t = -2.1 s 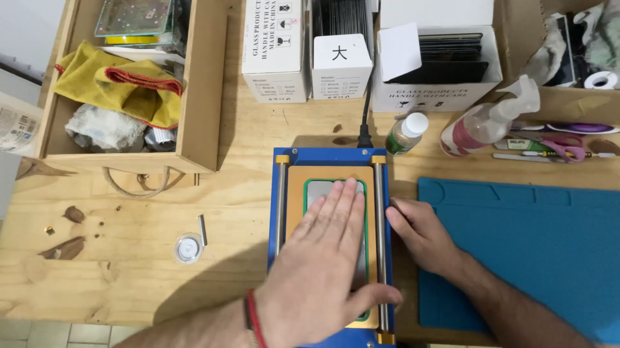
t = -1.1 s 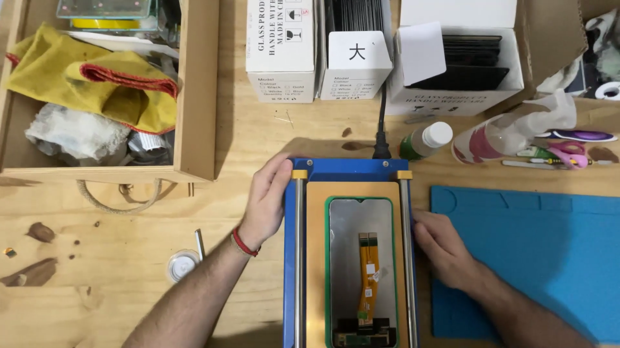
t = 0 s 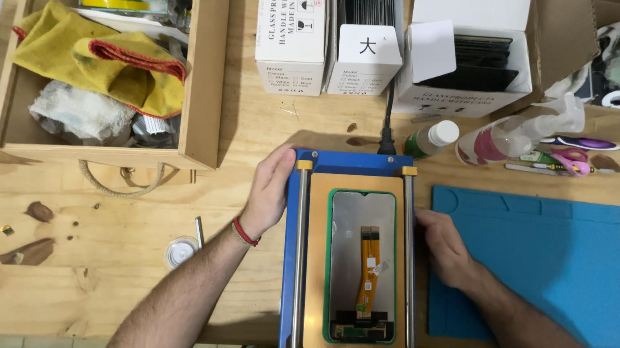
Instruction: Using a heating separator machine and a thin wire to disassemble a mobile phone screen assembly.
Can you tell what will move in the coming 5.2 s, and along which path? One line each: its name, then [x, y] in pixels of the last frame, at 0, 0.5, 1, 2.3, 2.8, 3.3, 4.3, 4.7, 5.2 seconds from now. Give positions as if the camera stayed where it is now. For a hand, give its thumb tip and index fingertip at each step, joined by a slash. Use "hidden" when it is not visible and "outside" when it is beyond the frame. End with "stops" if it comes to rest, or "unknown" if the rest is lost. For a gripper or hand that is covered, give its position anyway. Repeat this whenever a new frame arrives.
left hand: [292, 151]/[313, 155] [292, 156]/[312, 151] [324, 331]/[340, 276] [324, 246]/[342, 200] [330, 253]/[355, 206] [325, 260]/[355, 216] [326, 240]/[357, 217] [110, 307]/[131, 262] [206, 245]/[194, 229]
right hand: [432, 228]/[388, 229] [414, 226]/[401, 239] [435, 317]/[400, 271] [435, 304]/[410, 238] [441, 300]/[406, 233] [444, 299]/[380, 221] [436, 295]/[382, 222] [508, 281]/[442, 206] [250, 276]/[259, 264]

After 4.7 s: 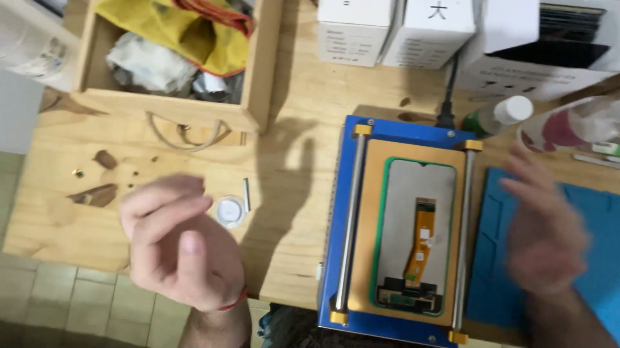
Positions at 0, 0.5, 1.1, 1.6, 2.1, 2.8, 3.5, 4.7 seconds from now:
small round wire spool: [229, 211] [223, 214] [216, 217] [170, 251] [299, 186] [320, 151] stops
short metal rod (wire handle): [246, 194] [246, 194] [249, 209] hidden hidden hidden hidden hidden
left hand: [189, 238]/[204, 202] [250, 207]/[240, 191] [237, 217]/[214, 205] [181, 246]/[146, 225] [301, 191]/[307, 182] [346, 156]/[341, 177] [350, 158]/[338, 163] [352, 157]/[338, 164]
right hand: [581, 267]/[505, 188] [307, 232]/[313, 224] [229, 189]/[235, 190] [168, 190]/[230, 223] [480, 181]/[479, 175] [513, 202]/[510, 199] [506, 229]/[506, 224] [534, 250]/[534, 250]

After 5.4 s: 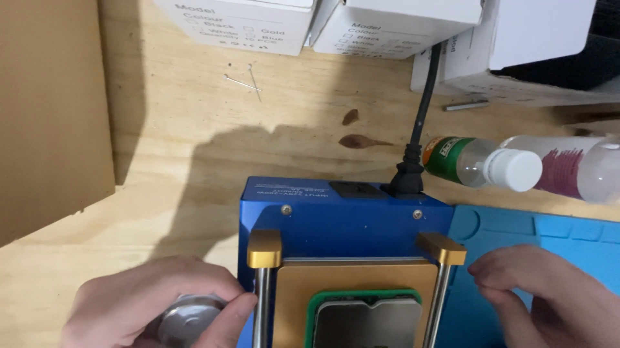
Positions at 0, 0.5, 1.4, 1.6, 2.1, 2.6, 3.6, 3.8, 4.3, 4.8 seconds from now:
small round wire spool: [191, 321] [183, 317] [178, 319] [181, 318] [183, 318] [179, 313] [180, 317] [182, 316] [184, 316] [193, 310]
left hand: [253, 284]/[243, 307] [244, 290]/[233, 306] [240, 293]/[223, 318] [245, 294]/[228, 322] [247, 292]/[229, 319] [244, 287]/[223, 315] [245, 290]/[219, 326] [248, 291]/[219, 322] [248, 295]/[214, 329] [253, 297]/[224, 328]
right hand: [482, 280]/[477, 282] [472, 281]/[468, 277] [464, 286]/[464, 282] [464, 280]/[468, 289] [464, 287]/[464, 289] [469, 294]/[464, 285] [467, 289]/[461, 283] [462, 293]/[458, 293] [469, 284]/[460, 280] [468, 280]/[462, 280]

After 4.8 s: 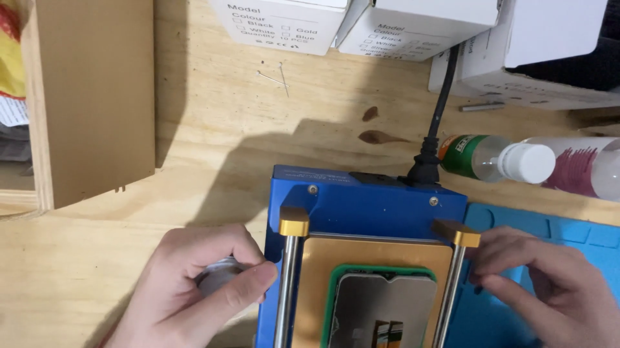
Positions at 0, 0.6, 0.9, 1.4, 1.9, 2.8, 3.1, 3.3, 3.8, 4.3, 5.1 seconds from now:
small round wire spool: [221, 277] [219, 271] [211, 285] [207, 281] [217, 286] [200, 291] [200, 288] [203, 286] [222, 291] [216, 302] [203, 309]
short metal rod (wire handle): [479, 288] [486, 300] [480, 293] [484, 297] [488, 296] [492, 291] [493, 290] [492, 294] [497, 299] [496, 294] [492, 292]
left hand: [274, 270]/[247, 297] [244, 261]/[256, 234] [244, 265]/[247, 275] [237, 261]/[240, 268] [249, 264]/[248, 276] [231, 268]/[230, 286] [229, 263]/[230, 281] [232, 260]/[233, 279] [258, 265]/[251, 286] [250, 276]/[243, 299] [235, 282]/[230, 304]
right hand: [481, 275]/[475, 276] [479, 273]/[471, 275] [474, 274]/[461, 272] [474, 267]/[463, 273] [481, 264]/[473, 271] [486, 262]/[480, 260] [489, 263]/[480, 260] [485, 264]/[479, 266] [492, 269]/[482, 271] [488, 261]/[480, 263] [484, 261]/[477, 260]

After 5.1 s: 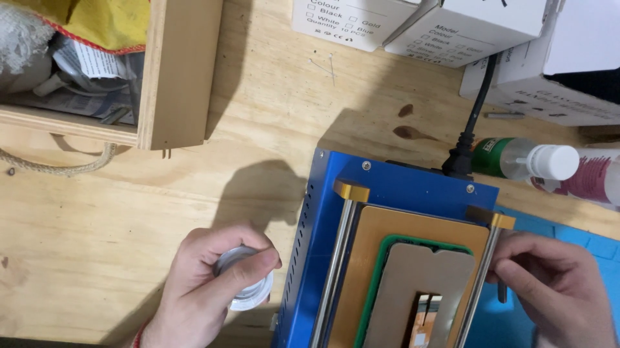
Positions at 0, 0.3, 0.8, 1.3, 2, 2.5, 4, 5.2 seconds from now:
small round wire spool: [244, 277] [240, 276] [243, 267] [250, 268] [256, 269] [261, 268] [236, 271] [262, 272]
short metal rod (wire handle): [502, 290] [495, 291] [496, 298] [493, 307] [496, 310] [501, 306] [493, 299] [489, 308]
left hand: [276, 254]/[268, 276] [273, 255]/[266, 271] [265, 245]/[264, 261] [268, 246]/[270, 257] [277, 261]/[278, 245] [276, 264]/[274, 253] [260, 248]/[264, 265] [283, 249]/[286, 270]
right hand: [496, 260]/[488, 260] [489, 256]/[480, 262] [485, 266]/[472, 275] [476, 271]/[467, 283] [480, 277]/[470, 286] [494, 279]/[479, 286] [491, 265]/[480, 273] [489, 278]/[476, 283]

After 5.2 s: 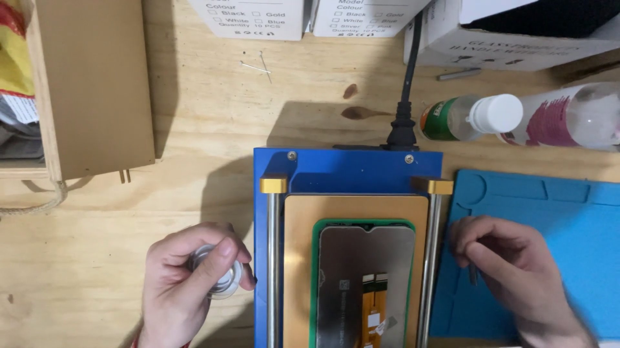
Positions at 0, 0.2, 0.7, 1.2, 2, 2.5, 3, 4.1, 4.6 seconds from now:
small round wire spool: [216, 271] [217, 272] [212, 278] [204, 284] [202, 280] [210, 275] [222, 278] [204, 278] [192, 284]
short metal rod (wire handle): [473, 275] [475, 273] [478, 263] [474, 265] [465, 272] [464, 274] [469, 279] [464, 264] [460, 266]
left hand: [232, 246]/[244, 265] [235, 245]/[246, 265] [231, 251]/[243, 270] [220, 259]/[233, 276] [218, 252]/[229, 271] [227, 247]/[236, 268] [245, 257]/[258, 266] [218, 251]/[235, 263] [202, 257]/[218, 269]
right hand: [469, 243]/[458, 251] [469, 239]/[463, 252] [475, 232]/[467, 238] [470, 234]/[461, 237] [462, 240]/[451, 245] [463, 246]/[451, 252] [467, 247]/[459, 255] [462, 233]/[453, 239] [458, 239]/[446, 237]

